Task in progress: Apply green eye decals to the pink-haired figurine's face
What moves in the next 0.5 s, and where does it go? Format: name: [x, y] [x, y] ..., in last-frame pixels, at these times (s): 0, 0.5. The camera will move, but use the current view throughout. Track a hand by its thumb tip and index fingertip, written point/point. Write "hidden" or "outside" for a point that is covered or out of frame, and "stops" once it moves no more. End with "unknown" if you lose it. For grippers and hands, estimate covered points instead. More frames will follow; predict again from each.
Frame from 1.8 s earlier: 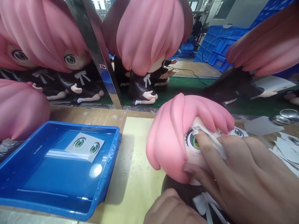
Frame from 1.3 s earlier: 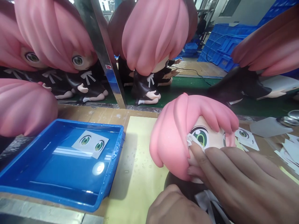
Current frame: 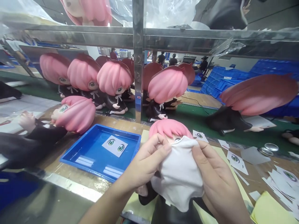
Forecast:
white wiping cloth: [180, 174] [175, 178]
left hand: [174, 143]/[166, 152] [172, 153]/[168, 162]
right hand: [191, 148]/[184, 138] [187, 161]/[172, 153]

